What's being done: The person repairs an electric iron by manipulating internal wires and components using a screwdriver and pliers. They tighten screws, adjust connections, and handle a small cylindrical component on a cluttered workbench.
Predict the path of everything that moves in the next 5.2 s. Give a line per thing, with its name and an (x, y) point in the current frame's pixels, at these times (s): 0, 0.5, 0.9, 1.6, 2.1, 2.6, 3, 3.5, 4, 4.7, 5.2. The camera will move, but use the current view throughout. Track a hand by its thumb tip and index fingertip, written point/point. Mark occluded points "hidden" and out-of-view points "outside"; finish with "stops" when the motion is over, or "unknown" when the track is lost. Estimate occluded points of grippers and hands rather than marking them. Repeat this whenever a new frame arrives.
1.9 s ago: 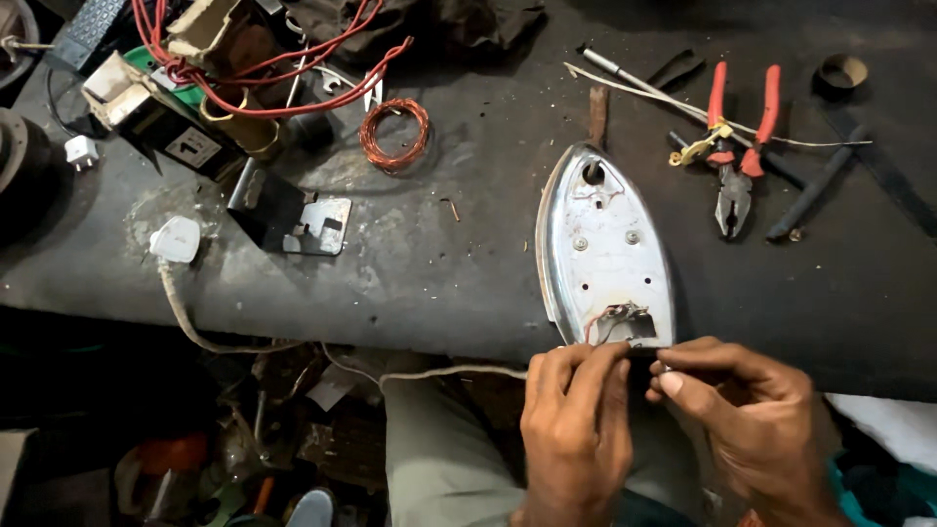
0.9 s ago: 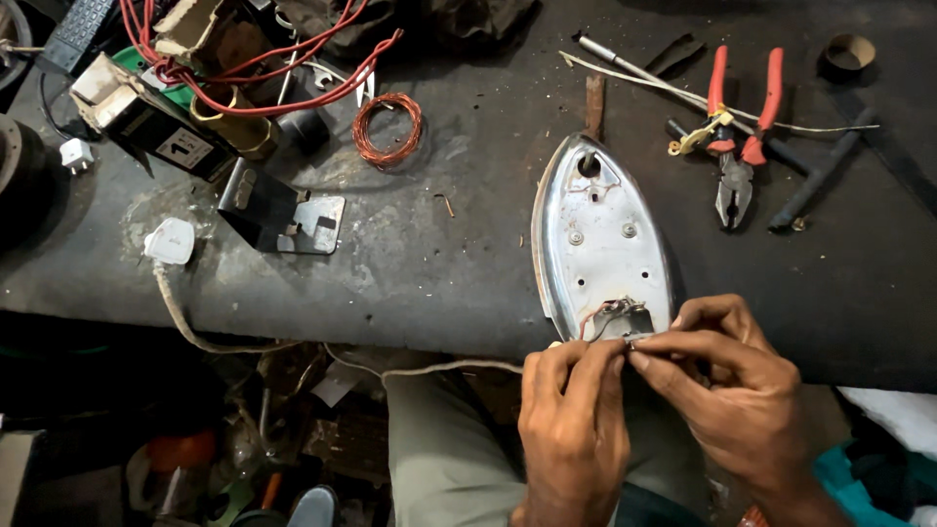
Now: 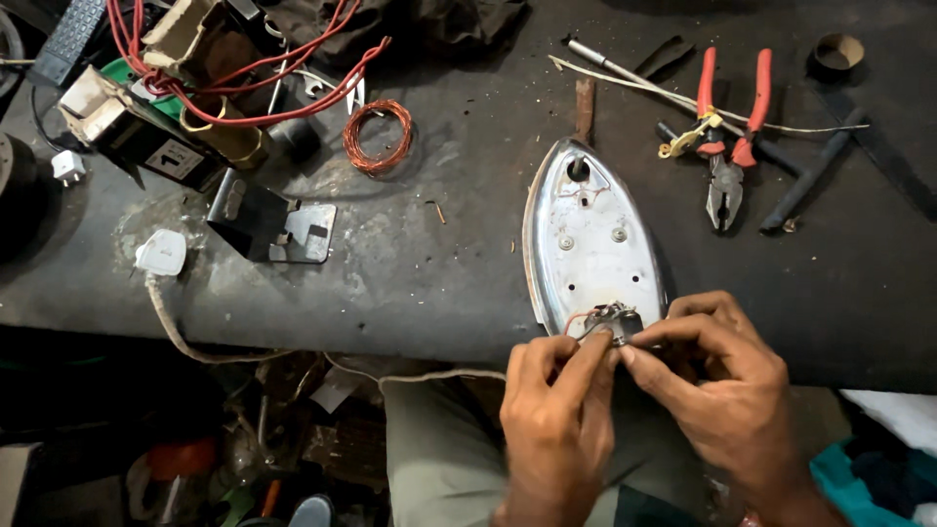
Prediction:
left hand: (611, 357)/(604, 331) (615, 354)/(605, 334) (613, 349)/(604, 330) (600, 352)/(591, 332) (606, 342)/(595, 321) (611, 346)/(600, 324) (609, 347)/(601, 327) (608, 343)/(595, 324) (608, 345)/(600, 324) (597, 343)/(587, 321) (603, 343)/(594, 323)
right hand: (635, 355)/(643, 333) (717, 363)/(739, 325) (704, 288)/(728, 251) (728, 273)/(753, 231) (734, 278)/(761, 236) (720, 265)/(745, 223) (720, 256)/(745, 215) (715, 257)/(737, 214) (701, 255)/(722, 213) (706, 287)/(725, 241) (637, 347)/(652, 330)

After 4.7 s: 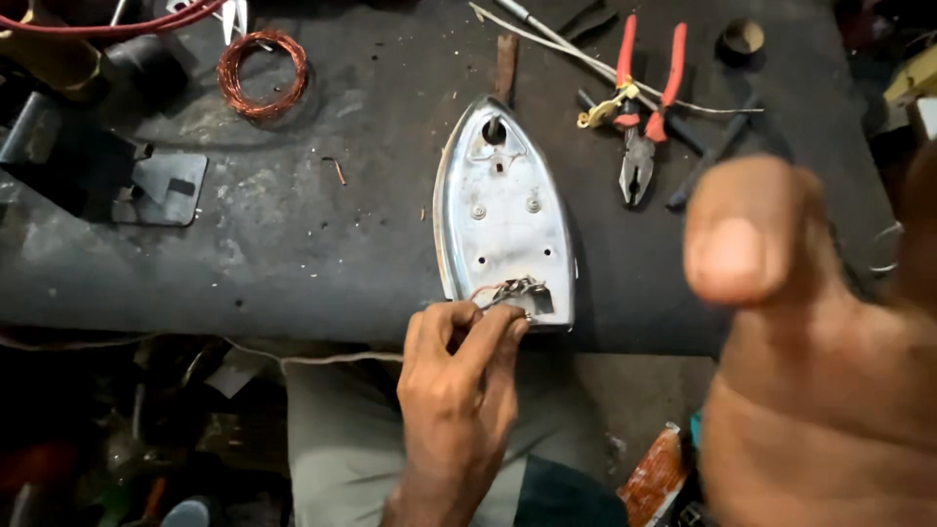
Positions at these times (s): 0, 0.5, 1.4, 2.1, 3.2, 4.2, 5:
metal electric iron body: (505, 220) (515, 224) (518, 220) (523, 219) (521, 221) (534, 192) (561, 203)
yellow-handled screwdriver: hidden hidden hidden hidden (465, 40) (441, 34) (663, 387)
left hand: (520, 333)/(510, 310) (526, 334)/(518, 313) (519, 349)/(520, 316) (516, 350)/(517, 322) (518, 351)/(518, 323) (595, 300)/(590, 292) (617, 313)/(610, 283)
right hand: (634, 278)/(657, 230) (560, 338)/(577, 320) (536, 327)/(559, 320) (533, 327)/(563, 326) (531, 331)/(558, 318) (473, 56)/(472, 26) (637, 383)/(655, 343)

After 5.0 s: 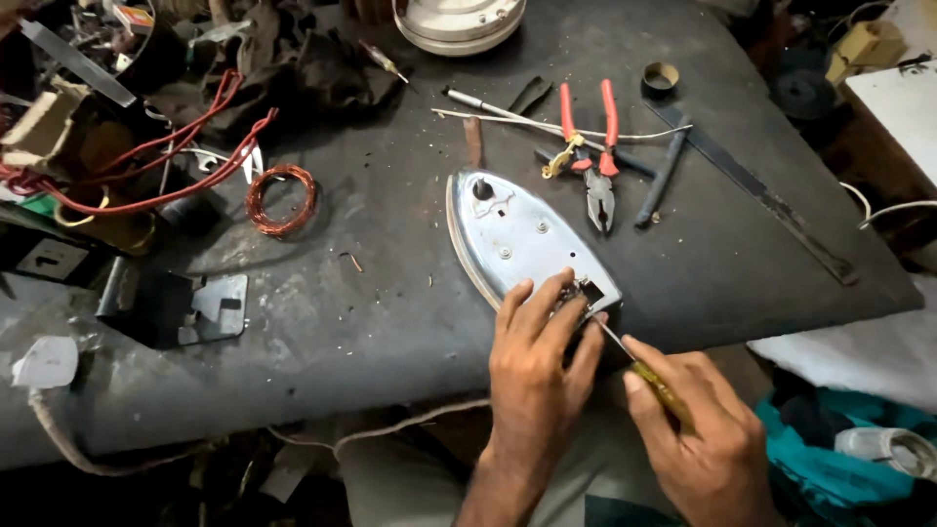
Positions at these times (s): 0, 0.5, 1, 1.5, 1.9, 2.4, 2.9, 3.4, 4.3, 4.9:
yellow-handled screwdriver: (647, 375) (660, 379) (613, 335) (645, 354) (633, 349) (631, 346) (641, 325) (663, 329) (677, 331) (667, 325)
left hand: (599, 326)/(585, 302) (603, 328)/(590, 308) (599, 325)/(588, 302) (588, 319)/(584, 293) stops
right hand: (637, 383)/(641, 343) (644, 379)/(641, 342) (600, 333)/(597, 316) (610, 344)/(605, 320) (617, 342)/(619, 317) (605, 332)/(601, 314) (637, 328)/(637, 310) (647, 331)/(650, 309) (647, 320)/(657, 296) (648, 317)/(656, 299)

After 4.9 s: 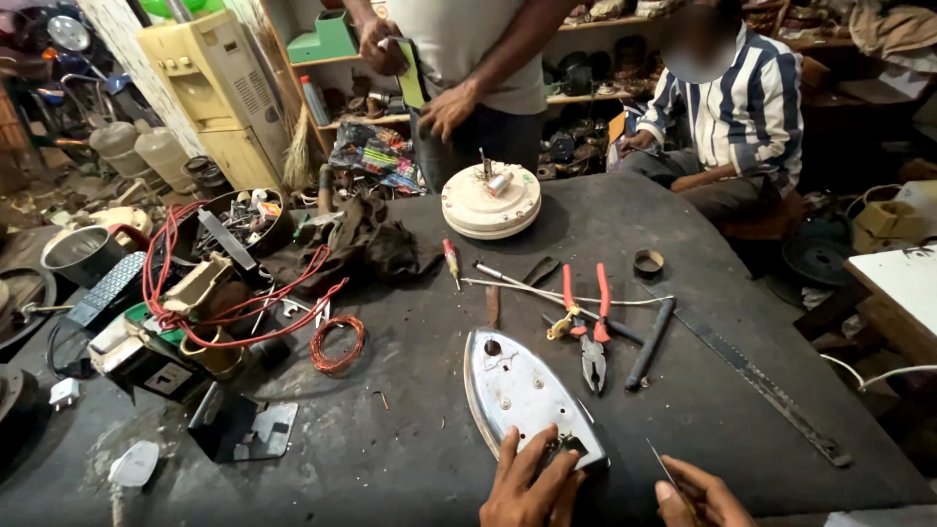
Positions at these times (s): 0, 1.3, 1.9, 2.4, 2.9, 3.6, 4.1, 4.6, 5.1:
yellow-handled screwdriver: (679, 492) (673, 494) (682, 500) (679, 498) (674, 483) (628, 363) (635, 318) stops
cream plastic thermostat lever: (562, 324) (562, 324) (562, 324) (562, 324) (562, 324) (562, 324) (554, 308) (515, 316) (508, 312)
left hand: (580, 473)/(571, 453) (577, 477)/(569, 458) (576, 475)/(569, 449) (576, 473)/(570, 448) (569, 473)/(556, 445) (510, 370)/(477, 322) (504, 363)/(476, 320) stops
right hand: (664, 483)/(673, 463) (662, 483)/(670, 468) (662, 489)/(666, 466) (664, 487)/(670, 461) (669, 487)/(679, 459) (618, 364)/(616, 338) (543, 320)/(548, 299) (503, 321)/(516, 323) (489, 327)/(509, 315)

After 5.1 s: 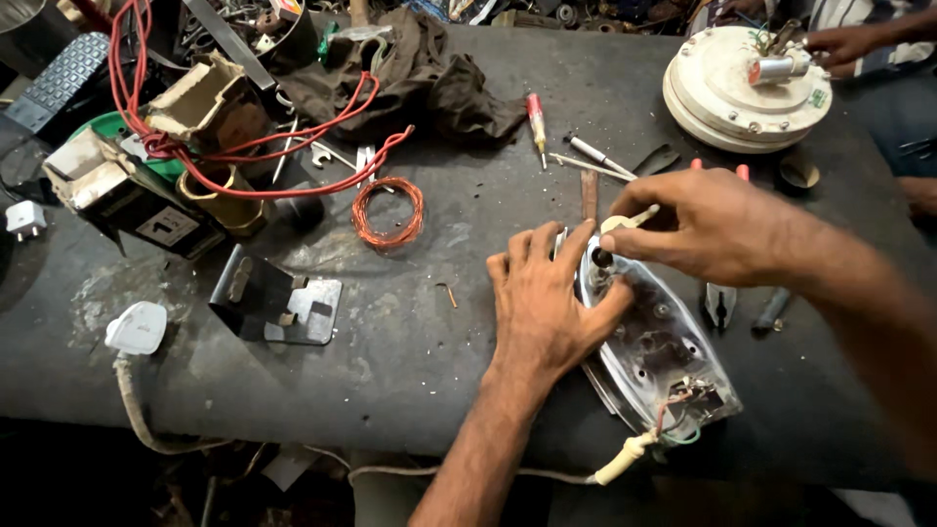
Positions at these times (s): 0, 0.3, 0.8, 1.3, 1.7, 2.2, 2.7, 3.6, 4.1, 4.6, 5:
left hand: (629, 291)/(592, 222) (626, 290)/(592, 222) (634, 290)/(593, 220) (630, 288)/(593, 221) (629, 291)/(594, 222) (613, 279)/(599, 239) (615, 277)/(602, 244) (613, 279)/(592, 245) (614, 279)/(591, 242) (614, 281)/(593, 244) (610, 283)/(584, 235)
right hand: (610, 240)/(625, 226) (605, 245)/(598, 218) (604, 256)/(594, 221) (615, 273)/(590, 214) (624, 264)/(593, 221) (611, 257)/(599, 226) (618, 251)/(601, 224) (620, 262)/(602, 225) (608, 267)/(600, 232) (622, 226)/(616, 195) (513, 206)/(494, 174)

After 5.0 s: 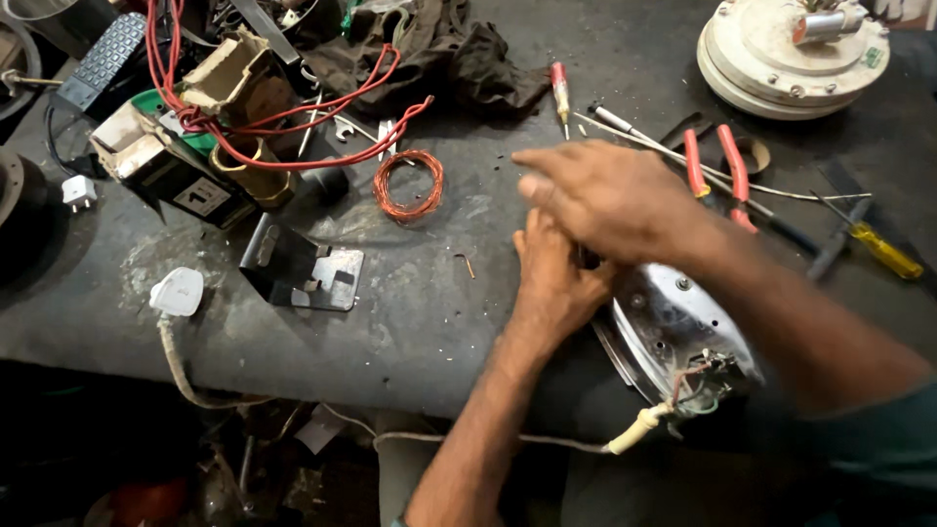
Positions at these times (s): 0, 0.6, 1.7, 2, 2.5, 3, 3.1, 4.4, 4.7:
metal electric iron body: (674, 307) (672, 299) (693, 319) stops
cream plastic thermostat lever: (637, 198) (637, 198) (645, 205) (659, 195) (651, 196) (667, 200) (674, 194) (660, 198) (652, 196)
left hand: (626, 253)/(600, 205) (640, 247)/(618, 209) (670, 220)/(639, 186) (664, 200)/(653, 188) (660, 208)/(645, 195) (671, 215)/(656, 201) (670, 216)/(662, 196) (653, 215)/(641, 204) (654, 218)/(640, 212)
right hand: (522, 172)/(506, 141) (660, 112)/(638, 75) (730, 167)/(732, 142) (733, 166)/(734, 141) (726, 171)/(728, 147) (726, 168)/(729, 142) (733, 163)/(736, 138) (729, 168)/(730, 137) (722, 172)/(722, 142)

